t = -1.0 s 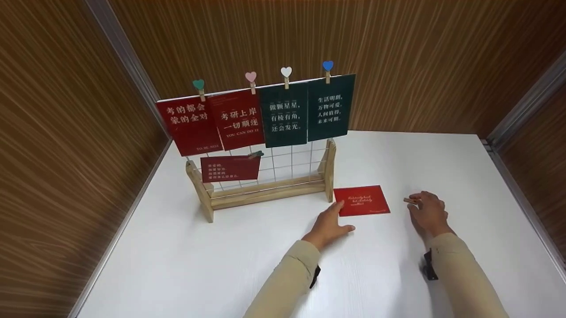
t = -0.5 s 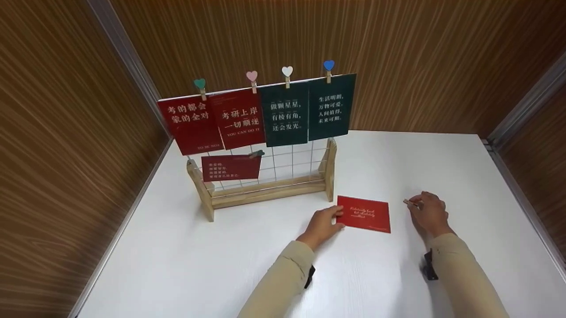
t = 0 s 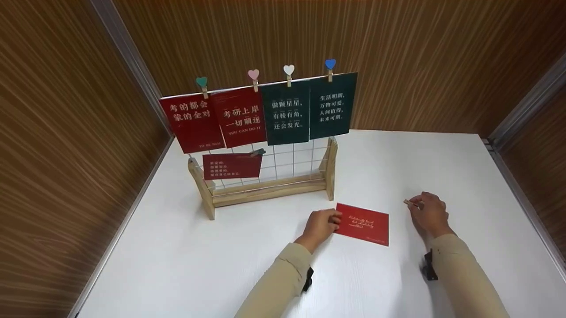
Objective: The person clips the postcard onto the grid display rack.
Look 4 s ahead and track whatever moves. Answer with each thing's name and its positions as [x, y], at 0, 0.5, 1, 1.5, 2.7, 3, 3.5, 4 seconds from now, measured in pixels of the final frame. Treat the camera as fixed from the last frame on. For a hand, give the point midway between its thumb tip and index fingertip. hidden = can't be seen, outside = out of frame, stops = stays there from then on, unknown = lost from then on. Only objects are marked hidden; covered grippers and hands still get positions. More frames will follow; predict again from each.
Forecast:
red postcard with cursive lettering: [362, 224] [362, 225] [362, 229] [362, 231] [359, 226] [354, 228] [336, 221] [317, 204]
small wooden clip with orange decoration: [410, 203] [410, 204] [410, 205] [410, 206] [389, 201] [382, 197] [373, 194] [364, 193]
left hand: [344, 218] [344, 215] [344, 217] [344, 218] [342, 218] [338, 218] [321, 213] [301, 199]
right hand: [414, 201] [414, 202] [415, 203] [414, 204] [393, 198] [388, 194] [380, 192] [371, 190]

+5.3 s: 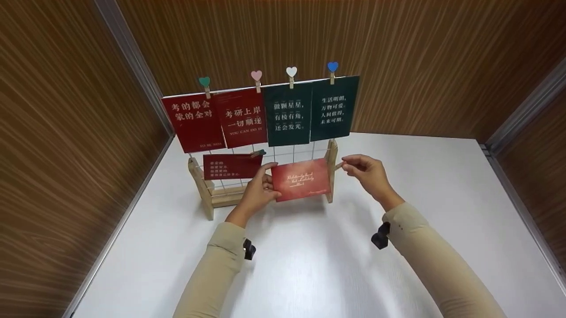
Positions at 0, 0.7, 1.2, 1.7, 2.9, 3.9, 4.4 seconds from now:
red postcard with cursive lettering: [301, 179] [300, 171] [299, 169] [300, 168] [298, 164] stops
small wooden clip with orange decoration: [341, 165] [329, 150] [324, 146] [323, 144] [317, 145] stops
left hand: [284, 177] [283, 169] [283, 166] [282, 163] [279, 158] stops
right hand: [348, 161] [339, 147] [335, 142] [333, 141] [327, 142] stops

